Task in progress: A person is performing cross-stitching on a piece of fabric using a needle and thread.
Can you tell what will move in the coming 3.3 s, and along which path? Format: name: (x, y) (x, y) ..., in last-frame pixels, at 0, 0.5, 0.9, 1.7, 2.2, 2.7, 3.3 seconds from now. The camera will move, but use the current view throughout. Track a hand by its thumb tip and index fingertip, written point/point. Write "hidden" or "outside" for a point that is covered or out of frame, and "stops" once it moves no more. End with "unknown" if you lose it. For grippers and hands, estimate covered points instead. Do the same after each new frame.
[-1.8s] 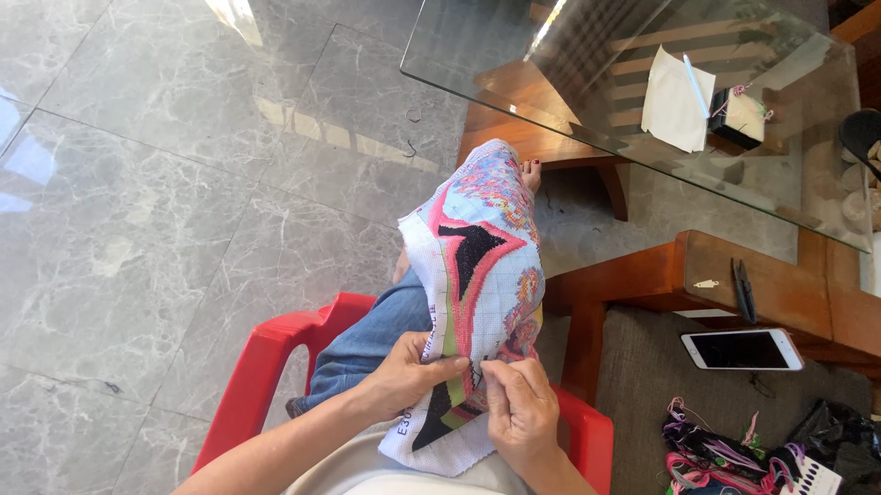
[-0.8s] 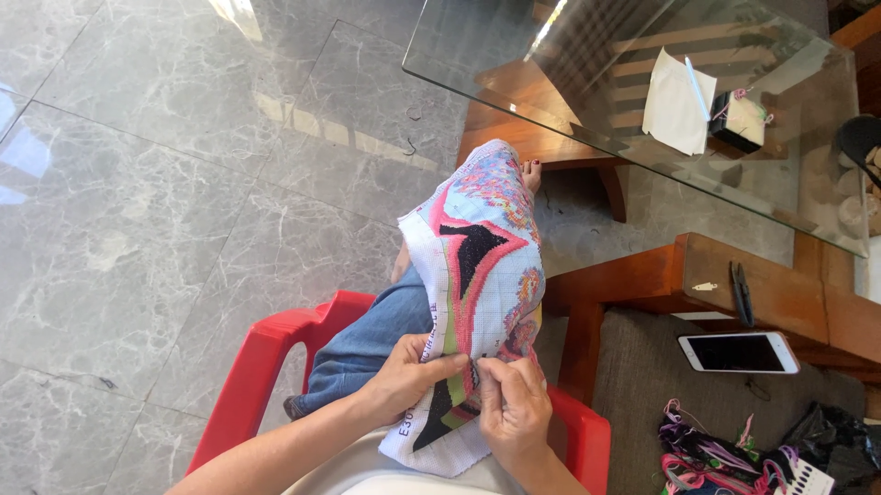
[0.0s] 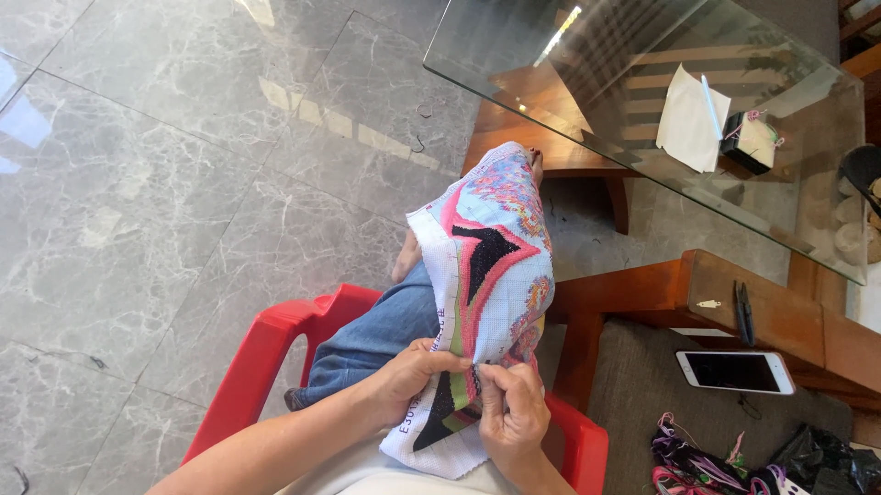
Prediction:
needle with black thread: (476, 371) (486, 378) (479, 368) (652, 239) (491, 355) (479, 345) (480, 345)
left hand: (473, 365)/(475, 366) (483, 381)/(485, 370) (486, 383)/(488, 372) (466, 389)/(467, 384) (466, 368)/(470, 366) stops
right hand: (486, 374)/(485, 369) (493, 376)/(496, 378) (485, 372)/(487, 355) (832, 170)/(794, 199) (518, 367)/(511, 359) (490, 371)/(479, 357) (490, 373)/(478, 357)

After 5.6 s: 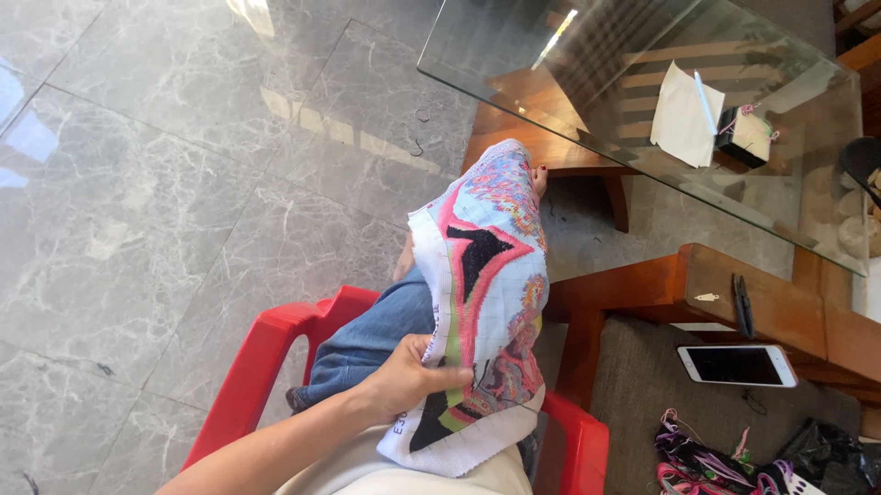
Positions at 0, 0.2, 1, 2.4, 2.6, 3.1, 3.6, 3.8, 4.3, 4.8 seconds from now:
needle with black thread: hidden (487, 376) (473, 374) (472, 375) (476, 374) (473, 372) (470, 370) (502, 319) (493, 322) (496, 315)
left hand: (470, 368)/(481, 356) (470, 378)/(477, 370) (467, 379)/(466, 377) (468, 375)/(470, 364) (471, 382)/(474, 369) (470, 382)/(469, 372) (471, 384)/(466, 377) (469, 384)/(473, 374) (462, 362)/(471, 352) (461, 362)/(464, 360)

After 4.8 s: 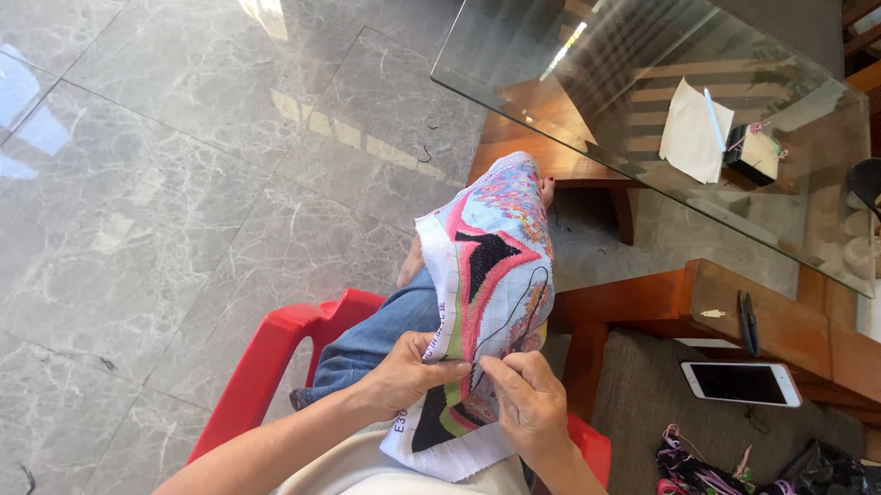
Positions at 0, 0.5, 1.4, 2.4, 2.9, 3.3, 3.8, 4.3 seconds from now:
needle with black thread: (507, 323) (505, 324) (505, 325) (513, 332) (502, 348) (494, 361) (484, 377) (483, 379)
left hand: (470, 369)/(474, 367) (471, 369)/(474, 367) (471, 361)/(470, 369) (483, 395)/(485, 384) (482, 384)/(483, 381) (482, 379)/(491, 367) (476, 374)/(476, 379) (476, 376)/(477, 379)

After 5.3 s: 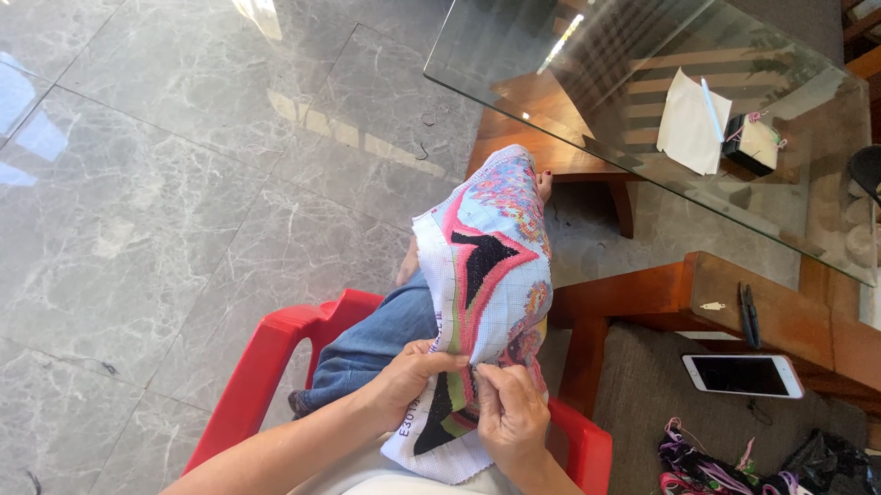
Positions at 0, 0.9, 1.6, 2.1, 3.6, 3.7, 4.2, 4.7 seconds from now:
needle with black thread: (474, 371) (480, 379) (503, 329) (505, 357) (501, 319) (500, 319) (499, 321) (509, 325)
left hand: (470, 362)/(475, 360) (473, 390)/(479, 376) (468, 388)/(477, 371) (470, 372)/(475, 370) (470, 356)/(474, 364) (469, 356)/(475, 360) (470, 359)/(474, 363) (479, 382)/(481, 373)
right hand: (481, 375)/(482, 369) (486, 376)/(487, 350) (552, 259)/(550, 267) (759, 245)/(752, 243) (489, 367)/(486, 354) (488, 365)/(485, 356) (482, 367)/(483, 360) (481, 377)/(484, 362)

